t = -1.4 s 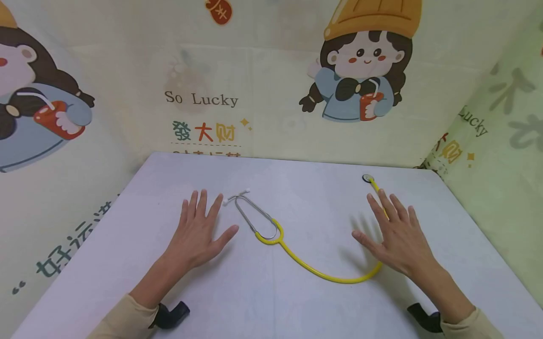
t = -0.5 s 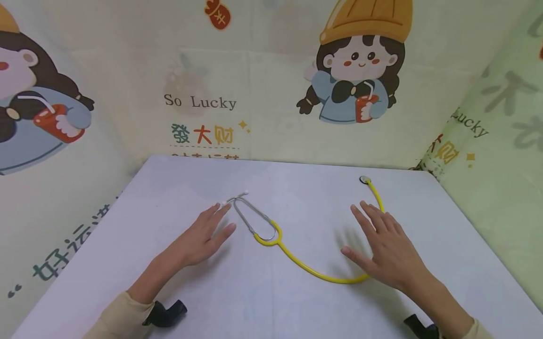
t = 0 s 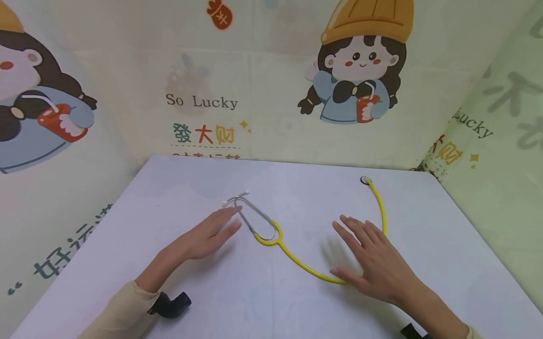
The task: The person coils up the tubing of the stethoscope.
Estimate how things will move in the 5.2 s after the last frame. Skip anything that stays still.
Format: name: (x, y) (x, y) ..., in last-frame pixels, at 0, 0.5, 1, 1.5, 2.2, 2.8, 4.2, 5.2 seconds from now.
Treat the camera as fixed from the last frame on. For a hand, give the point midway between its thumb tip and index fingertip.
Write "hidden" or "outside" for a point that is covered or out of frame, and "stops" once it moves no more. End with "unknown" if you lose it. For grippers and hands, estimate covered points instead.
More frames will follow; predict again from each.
yellow stethoscope: (292, 257) (292, 257) (292, 257) (292, 257) (293, 257) (293, 257) (296, 254) (300, 241)
left hand: (239, 217) (249, 217) (252, 218) (250, 217) (247, 212) (248, 215) (245, 220) (246, 220)
right hand: (334, 248) (325, 265) (323, 272) (322, 283) (325, 284) (328, 286) (336, 281) (334, 267)

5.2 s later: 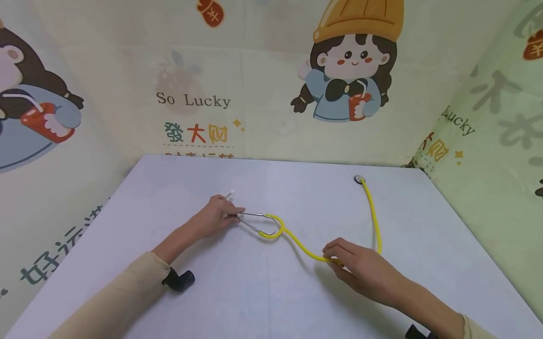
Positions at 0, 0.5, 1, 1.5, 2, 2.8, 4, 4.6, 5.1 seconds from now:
yellow stethoscope: (294, 239) (295, 244) (298, 243) (298, 242) (302, 249) (310, 261) (306, 238) (302, 230) (299, 228)
left hand: (240, 219) (243, 224) (251, 230) (261, 238) (273, 247) (279, 258) (276, 240) (275, 233) (273, 230)
right hand: (328, 264) (318, 256) (312, 240) (303, 226) (291, 219) (289, 231) (287, 248) (287, 254) (287, 259)

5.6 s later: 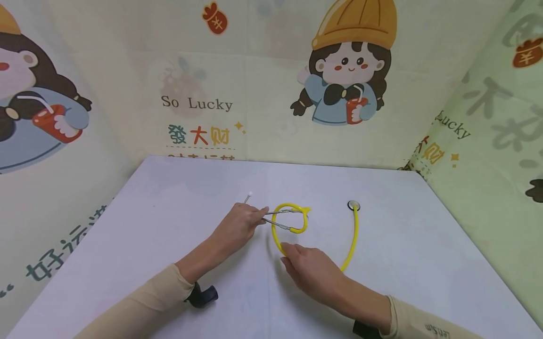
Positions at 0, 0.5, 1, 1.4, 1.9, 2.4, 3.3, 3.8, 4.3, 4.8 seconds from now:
yellow stethoscope: (290, 219) (291, 223) (292, 227) (289, 230) (295, 235) (301, 241) (303, 237) (297, 229) (300, 239) (294, 227)
left hand: (267, 220) (267, 222) (266, 224) (266, 227) (270, 231) (278, 238) (281, 229) (276, 228) (280, 239) (274, 228)
right hand: (283, 258) (297, 262) (299, 253) (296, 237) (296, 224) (295, 217) (294, 216) (298, 222) (292, 223) (295, 228)

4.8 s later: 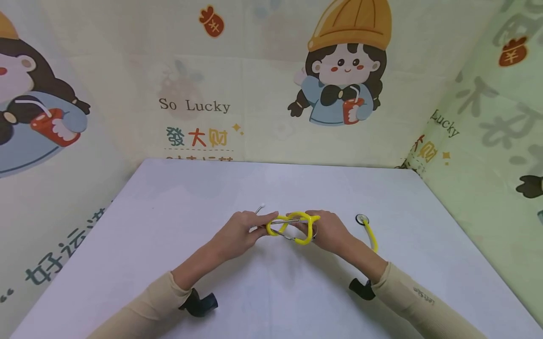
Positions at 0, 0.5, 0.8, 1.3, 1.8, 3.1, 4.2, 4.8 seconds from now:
yellow stethoscope: (294, 226) (287, 217) (285, 213) (280, 212) (275, 208) (283, 225) (297, 241) (296, 238)
left hand: (274, 227) (270, 221) (268, 220) (265, 218) (257, 215) (264, 227) (278, 240) (277, 237)
right hand: (294, 227) (290, 230) (290, 238) (290, 239) (297, 253) (300, 239) (299, 216) (298, 222)

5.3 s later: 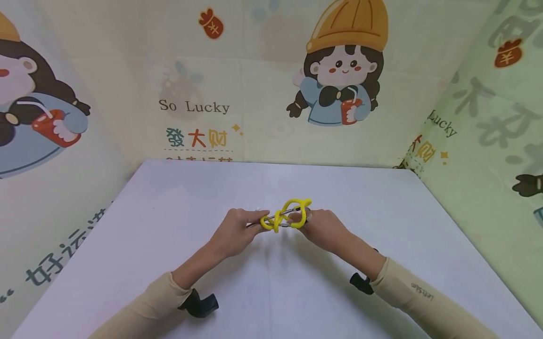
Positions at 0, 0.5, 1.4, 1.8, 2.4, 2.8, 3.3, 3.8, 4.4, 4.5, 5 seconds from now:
yellow stethoscope: (285, 217) (284, 213) (275, 210) (274, 218) (280, 233) (291, 244) (293, 242) (290, 232) (283, 214) (278, 210) (277, 215)
left hand: (269, 223) (269, 217) (262, 215) (259, 220) (264, 233) (272, 241) (277, 240) (275, 235) (270, 220) (267, 219) (263, 219)
right hand: (293, 228) (291, 239) (292, 249) (296, 255) (297, 240) (296, 230) (298, 226) (301, 227) (297, 236) (295, 237) (290, 255)

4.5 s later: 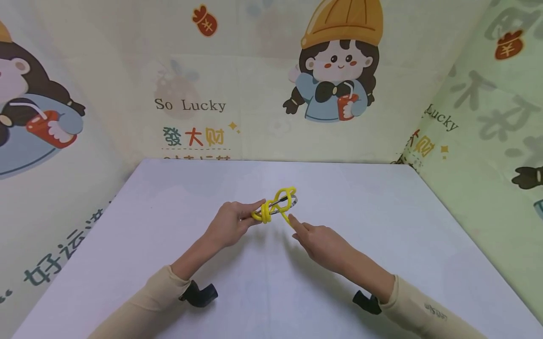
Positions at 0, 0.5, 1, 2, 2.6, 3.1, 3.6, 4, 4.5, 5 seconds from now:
yellow stethoscope: (274, 206) (274, 211) (278, 219) (277, 216) (279, 217) stops
right hand: (292, 233) (287, 251) (276, 256) (268, 235) (272, 230) (282, 228) (285, 244) (294, 222) stops

